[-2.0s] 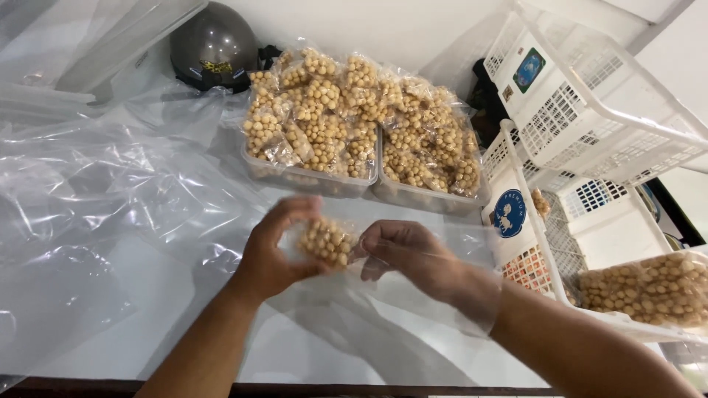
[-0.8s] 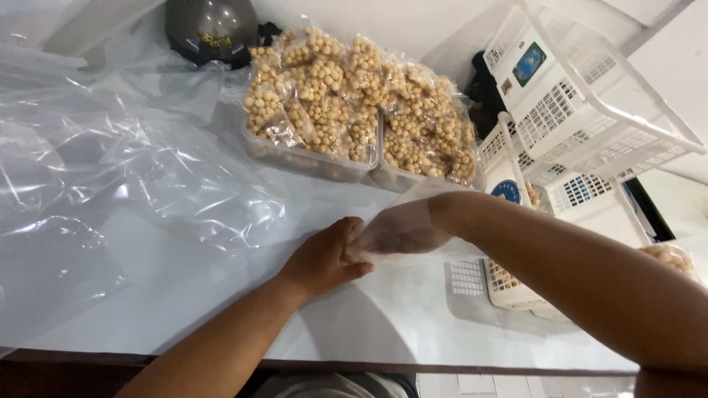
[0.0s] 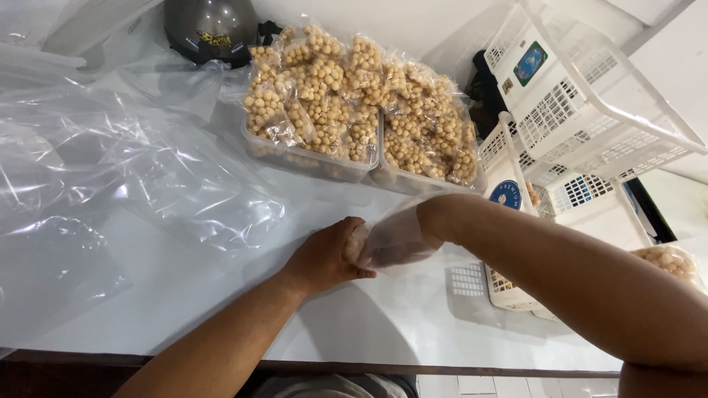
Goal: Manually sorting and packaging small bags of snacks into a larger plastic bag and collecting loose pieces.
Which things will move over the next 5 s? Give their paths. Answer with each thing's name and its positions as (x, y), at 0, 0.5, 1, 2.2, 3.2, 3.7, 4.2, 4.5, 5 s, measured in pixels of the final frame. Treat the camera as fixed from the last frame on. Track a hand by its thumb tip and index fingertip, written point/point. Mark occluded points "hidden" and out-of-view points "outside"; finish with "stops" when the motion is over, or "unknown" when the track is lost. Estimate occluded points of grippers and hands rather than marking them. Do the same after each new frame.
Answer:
large clear plastic bag: (398, 234) (396, 216) (385, 226) (344, 152) (338, 177) (329, 184) (346, 201) (350, 201) (373, 233)
small packet of snack balls: (357, 245) (359, 244) (365, 262) (321, 199) (290, 195) (286, 196) (296, 199) (292, 195) (306, 200)
small packet of snack balls: hidden hidden hidden hidden hidden (487, 133) (417, 227) (326, 220) (332, 238)
left hand: (379, 272)/(363, 221) (372, 269)/(357, 212) (361, 254)/(358, 212) (296, 196)/(328, 196) (251, 178)/(288, 168) (251, 187)/(279, 180) (265, 186)/(300, 173) (265, 187)/(298, 173) (287, 195)/(317, 188)
right hand: (377, 264)/(366, 266) (377, 231)/(357, 242) (422, 217)/(406, 220) (411, 207)/(389, 135) (411, 161)/(415, 154) (503, 122)/(505, 144) (439, 240)/(437, 230) (452, 247)/(437, 232) (406, 236)/(366, 236)

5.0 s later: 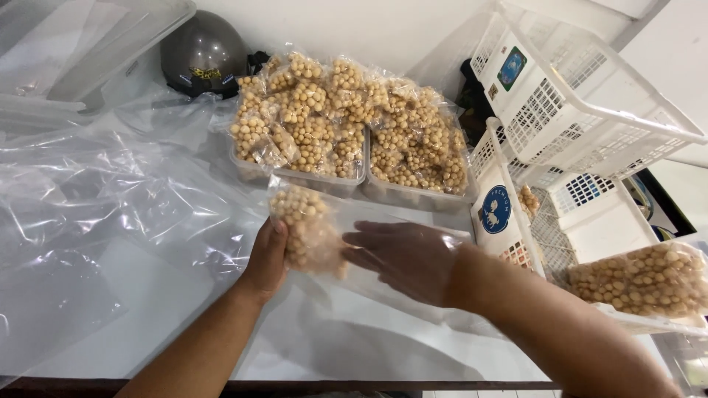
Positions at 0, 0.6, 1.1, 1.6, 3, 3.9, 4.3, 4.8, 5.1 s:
large clear plastic bag: (365, 245) (358, 244) (331, 203) (335, 206) (365, 238) (326, 204) (330, 201) (332, 205) (339, 209)
small packet of snack balls: (299, 217) (293, 216) (268, 205) (272, 208) (302, 217) (269, 204) (268, 202) (274, 205) (278, 207)
small packet of snack balls: (326, 252) (320, 248) (302, 227) (304, 230) hidden hidden hidden hidden hidden
small packet of snack balls: hidden hidden hidden (435, 154) (338, 247) (308, 225) (308, 225) (311, 226) (317, 229)
small packet of snack balls: hidden hidden hidden hidden hidden hidden (430, 168) (480, 164) (456, 191)
left hand: (278, 213)/(311, 205) (269, 208)/(299, 200) (230, 192)/(269, 185) (234, 192)/(272, 183) (283, 207)/(309, 198) (238, 191)/(272, 182) (237, 190)/(273, 183) (240, 191)/(277, 184) (247, 192)/(283, 186)
right hand: (396, 246)/(359, 249) (362, 278)/(348, 249) (413, 174)/(418, 173) (425, 158)/(427, 155) (355, 274)/(337, 259) (423, 161)/(423, 163) (422, 182)/(433, 175) (488, 158)/(496, 148) (459, 196)/(454, 180)

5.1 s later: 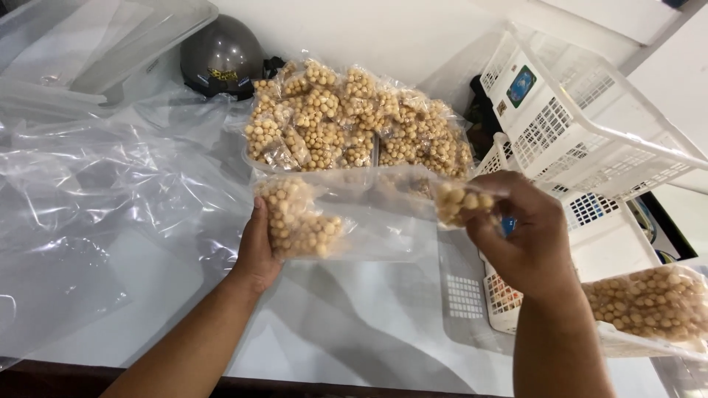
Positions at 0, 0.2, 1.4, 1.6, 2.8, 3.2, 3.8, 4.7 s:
large clear plastic bag: (345, 216) (349, 216) (359, 234) (369, 236) (341, 201) (344, 205) (336, 207) (349, 218)
small packet of snack balls: (285, 210) (287, 209) (306, 217) (309, 219) (277, 205) (281, 207) (282, 207) (288, 210)
small packet of snack balls: (462, 203) (440, 216) (344, 236) (346, 241) hidden hidden hidden hidden
small packet of snack balls: hidden hidden hidden hidden hidden hidden (468, 160) (465, 210)
left hand: (256, 193)/(291, 190) (259, 199)/(291, 190) (282, 202)/(316, 205) (287, 205)/(322, 209) (246, 189)/(283, 185) (250, 190)/(286, 186) (250, 193)/(285, 190) (260, 201)/(296, 193)
right hand: (466, 209)/(461, 193) (447, 228)/(442, 204) (377, 251)/(373, 250) (356, 259)/(339, 224) (423, 178)/(416, 174) (414, 181)/(405, 165) (472, 171)/(473, 164) (458, 221)/(471, 188)

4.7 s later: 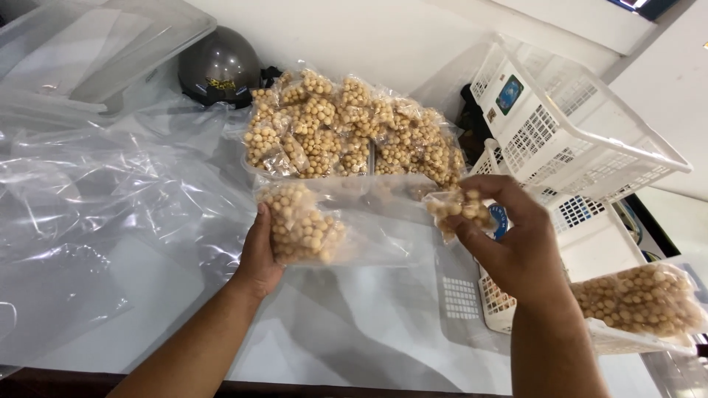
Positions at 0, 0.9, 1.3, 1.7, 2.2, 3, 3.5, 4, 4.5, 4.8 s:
large clear plastic bag: (346, 221) (366, 237) (364, 232) (364, 231) (359, 223) (369, 233) (369, 235) (373, 241) (382, 247) (376, 240)
small packet of snack balls: (287, 214) (305, 222) (308, 223) (310, 223) (309, 222) (310, 224) (311, 223) (307, 229) stops
small packet of snack balls: (459, 210) (381, 241) (388, 237) (364, 233) (340, 221) (343, 220) (346, 222) (342, 225) hidden hidden
left hand: (260, 206)/(294, 197) (285, 207)/(318, 209) (290, 209)/(316, 210) (296, 210)/(319, 212) (295, 204)/(319, 212) (302, 208)/(321, 207) (298, 214)/(317, 211) (320, 236)/(320, 215) (328, 239)/(331, 219) (312, 227)/(324, 221)
right hand: (452, 221)/(464, 189) (392, 246)/(391, 234) (409, 251)/(383, 217) (377, 245)/(381, 229) (362, 241)/(349, 218) (370, 239)/(341, 217) (380, 249)/(351, 219) (377, 256)/(342, 227) (369, 262)/(333, 236) (379, 250)/(333, 221)

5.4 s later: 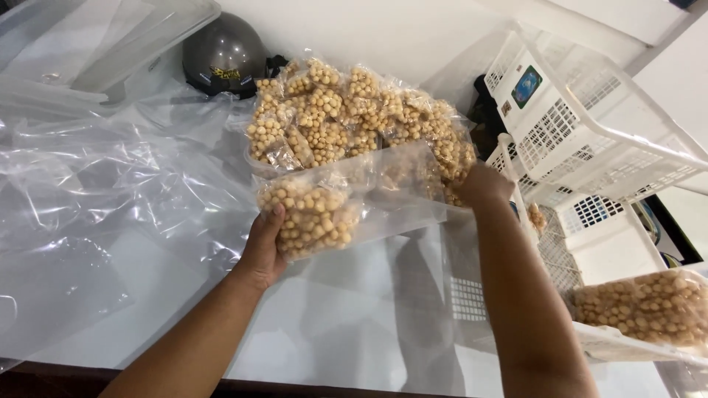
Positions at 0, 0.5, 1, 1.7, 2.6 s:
large clear plastic bag: (348, 201) (356, 209) (355, 205) (350, 199) (336, 188)
small packet of snack balls: hidden hidden hidden (439, 173) (423, 196)
left hand: (283, 199)/(302, 191) (294, 204)/(305, 196) (294, 202)/(303, 196) (288, 200)/(295, 196) (276, 193)/(286, 187)
right hand: (447, 191)/(470, 186) (444, 191)/(455, 188) (441, 198)/(462, 190) (430, 179)/(436, 172) (425, 200)/(426, 215)

